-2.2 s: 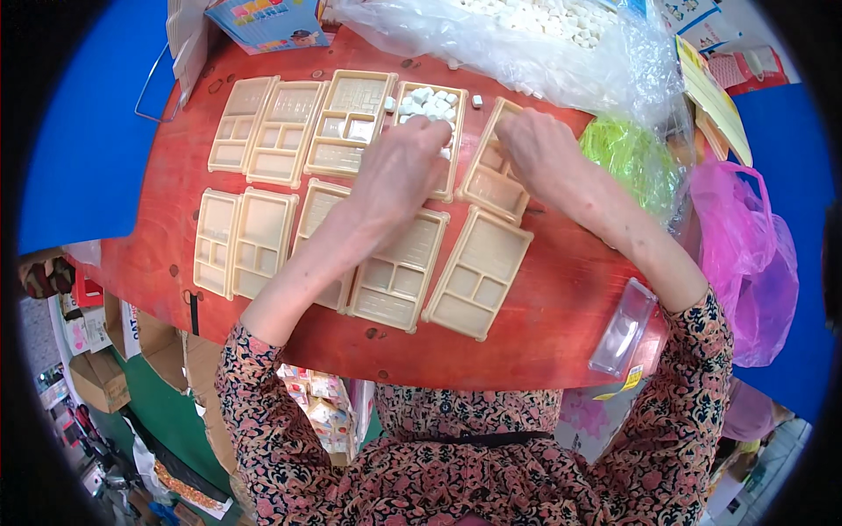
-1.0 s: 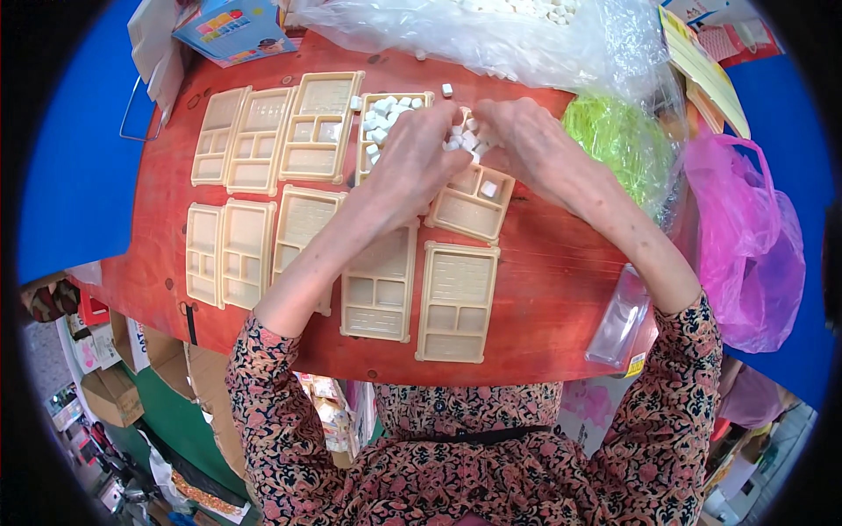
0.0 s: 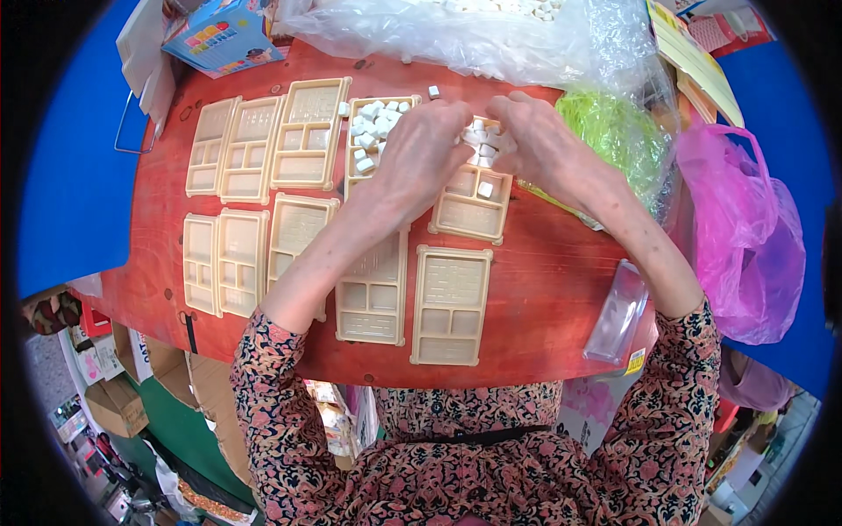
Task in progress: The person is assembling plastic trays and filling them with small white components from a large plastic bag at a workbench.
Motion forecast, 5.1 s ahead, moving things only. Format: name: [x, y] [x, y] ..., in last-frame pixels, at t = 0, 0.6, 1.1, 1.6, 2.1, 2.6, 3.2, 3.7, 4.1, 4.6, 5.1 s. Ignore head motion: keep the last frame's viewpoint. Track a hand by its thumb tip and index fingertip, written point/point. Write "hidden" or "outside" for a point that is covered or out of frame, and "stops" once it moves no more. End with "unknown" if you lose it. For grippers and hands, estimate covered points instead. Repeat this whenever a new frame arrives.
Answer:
left hand: [464, 144]/[457, 128] [457, 142]/[448, 137] [458, 139]/[450, 130] [445, 117]/[441, 114] [404, 57]/[403, 53] [377, 69]/[374, 72] [309, 62]/[312, 79] [295, 97]/[301, 87] [306, 111]/[306, 101] [305, 120]/[298, 123] [304, 139]/[301, 138]
right hand: [504, 158]/[496, 117] [506, 140]/[508, 124] [495, 148]/[492, 118] [511, 126]/[519, 120] [495, 83]/[493, 78] [421, 82]/[428, 74] [307, 79]/[314, 75] [312, 87]/[306, 82] [332, 86]/[324, 84] [363, 86]/[368, 83] [352, 82]/[356, 78]

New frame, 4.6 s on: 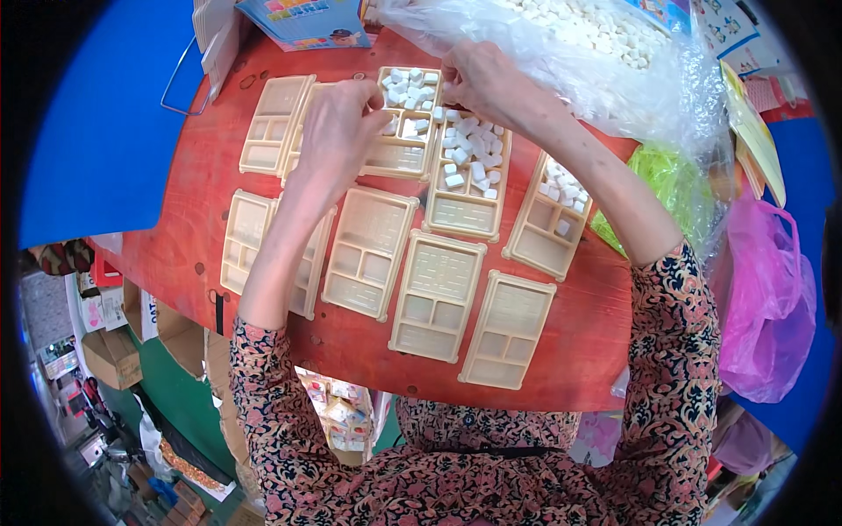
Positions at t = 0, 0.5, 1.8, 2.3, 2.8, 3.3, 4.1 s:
handful of small white pieces: hidden hidden hidden hidden hidden [553, 20] outside
left hand: [384, 110]/[374, 110] [380, 130]/[374, 126] [375, 84]/[394, 70] [321, 100]/[321, 85] [321, 134]/[309, 103] [539, 24]/outside [569, 18]/outside
right hand: [450, 80]/[456, 76] [441, 74]/[445, 70] [500, 190]/[491, 177] [440, 110]/[455, 107] [349, 63]/[348, 50] [586, 54]/[590, 36] outside

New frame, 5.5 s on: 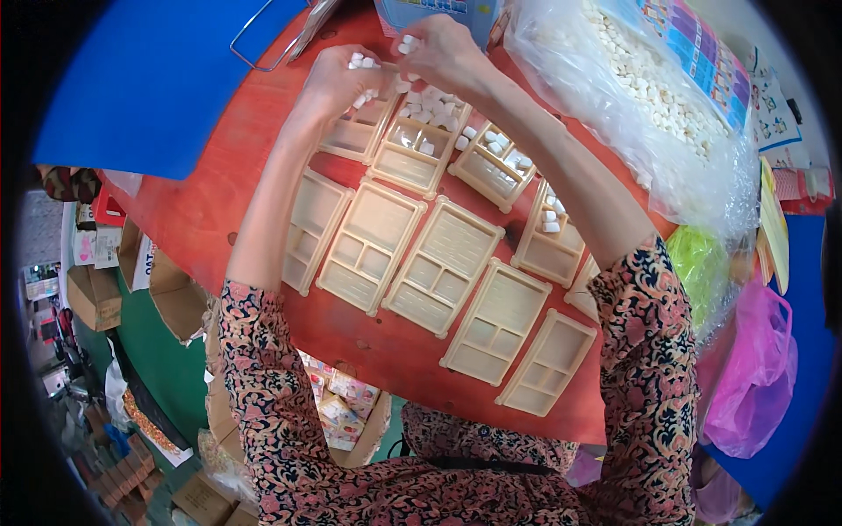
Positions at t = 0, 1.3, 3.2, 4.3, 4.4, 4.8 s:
handful of small white pieces: [382, 59] [345, 80] [299, 217] [310, 213] stops
left hand: [388, 78]/[382, 77] [343, 64]/[339, 64] [309, 222]/[303, 206] [303, 179]/[316, 148] [293, 171]/[303, 142] [345, 164]/[339, 155]
right hand: [399, 62]/[399, 55] [371, 73]/[368, 51] [430, 69]/[420, 55] [628, 71]/[622, 57] [629, 72]/[621, 56] [638, 62]/[636, 51]

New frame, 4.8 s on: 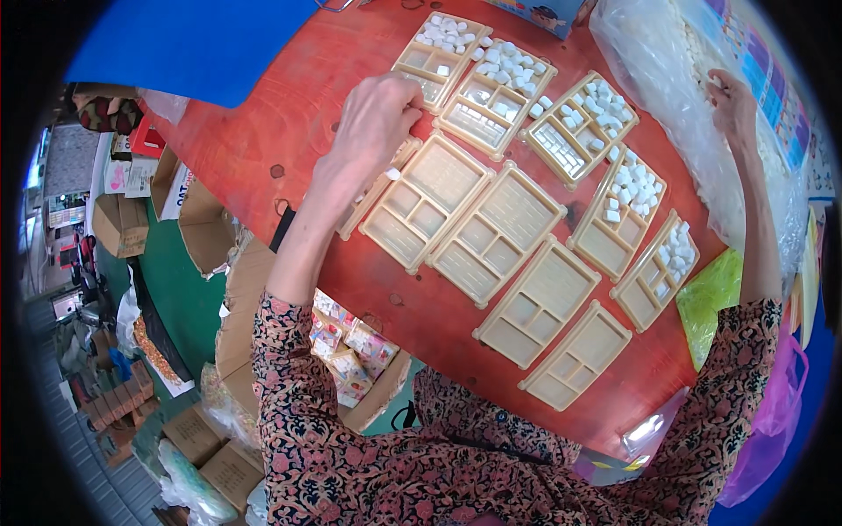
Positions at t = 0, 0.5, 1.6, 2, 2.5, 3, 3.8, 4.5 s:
beige plastic compartment tray: [374, 181] [374, 181] [361, 161] [352, 156] [352, 156] [352, 156] [366, 148] [366, 149]
handful of small white pieces: [721, 89] [726, 95] [744, 95] [493, 134] [443, 169] [465, 171] stops
left hand: [417, 113]/[411, 103] [365, 137]/[366, 129] [362, 166]/[362, 160] [394, 170]/[395, 162] [421, 167]/[427, 150] [416, 172]/[425, 160] [354, 170]/[348, 168] [413, 150]/[414, 145]
right hand: [711, 82]/[711, 71] [714, 86]/[712, 79] [738, 81]/[734, 70] [492, 147]/[491, 125] [457, 172]/[438, 144] [642, 51]/[622, 27] [702, 104]/[696, 95] [702, 108]/[695, 95]

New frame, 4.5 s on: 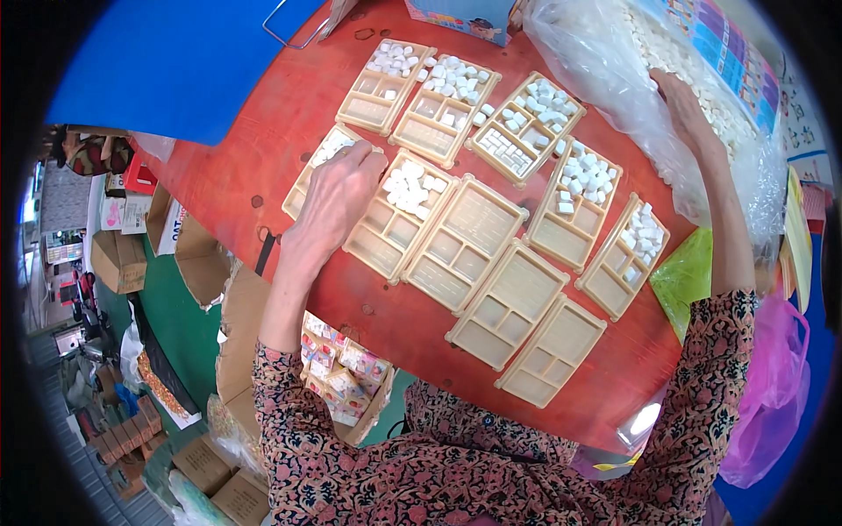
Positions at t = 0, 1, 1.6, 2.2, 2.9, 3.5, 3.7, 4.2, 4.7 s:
handful of small white pieces: hidden hidden [663, 90] [662, 75] [695, 82] [560, 149] [547, 171] [535, 165] [536, 166]
left hand: [370, 176]/[370, 171] [419, 221]/[422, 189] [651, 93]/[642, 72] [647, 96]/[646, 73] [672, 88]/[665, 62] [555, 179]/[561, 160] [538, 195]/[540, 169] [528, 182]/[526, 153] [528, 176]/[529, 160]
right hand: [660, 89]/[651, 78] [656, 84]/[649, 74] [673, 128]/[680, 97] [652, 88]/[654, 71] [682, 88]/[691, 71] [551, 168]/[540, 160] [551, 183]/[541, 161] [556, 185]/[549, 167] [554, 174]/[546, 160]

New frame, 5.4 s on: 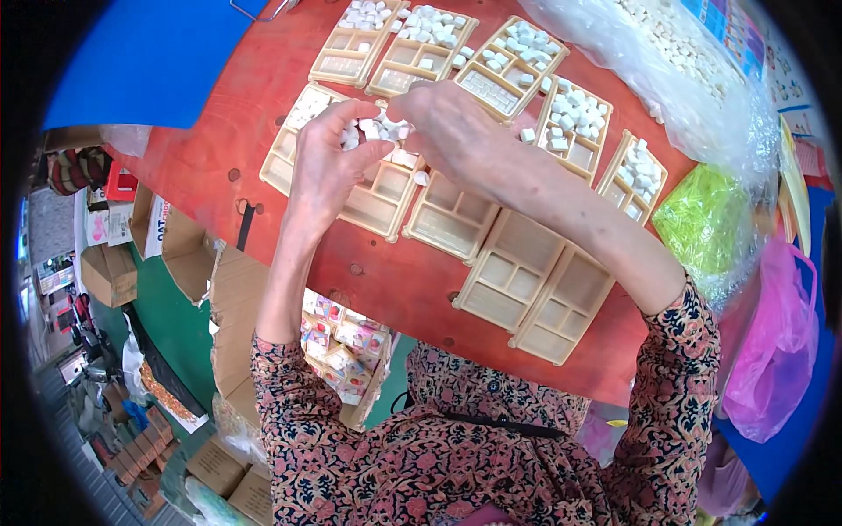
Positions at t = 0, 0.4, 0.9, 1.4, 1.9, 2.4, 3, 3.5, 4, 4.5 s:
handful of small white pieces: [375, 131] [367, 128] [373, 132] [431, 180] [509, 225] [518, 222] stops
handful of small white pieces: hidden hidden hidden hidden hidden hidden [625, 15] [634, 19] [645, 2] hidden
left hand: [388, 147]/[379, 123] [374, 137]/[365, 122] [366, 139]/[362, 128] [443, 161]/[443, 159] [527, 221]/[522, 217] [491, 220]/[496, 204] [613, 2]/outside [625, 35]/[620, 10] [662, 0]/outside [672, 76]/[651, 69]
right hand: [416, 137]/[406, 124] [398, 135]/[391, 121] [398, 126]/[386, 113] [495, 181]/[497, 186] [543, 234]/[540, 217] [648, 96]/[640, 73] [645, 55]/[645, 31] [629, 32]/[620, 11] outside [702, 84]/[697, 84]

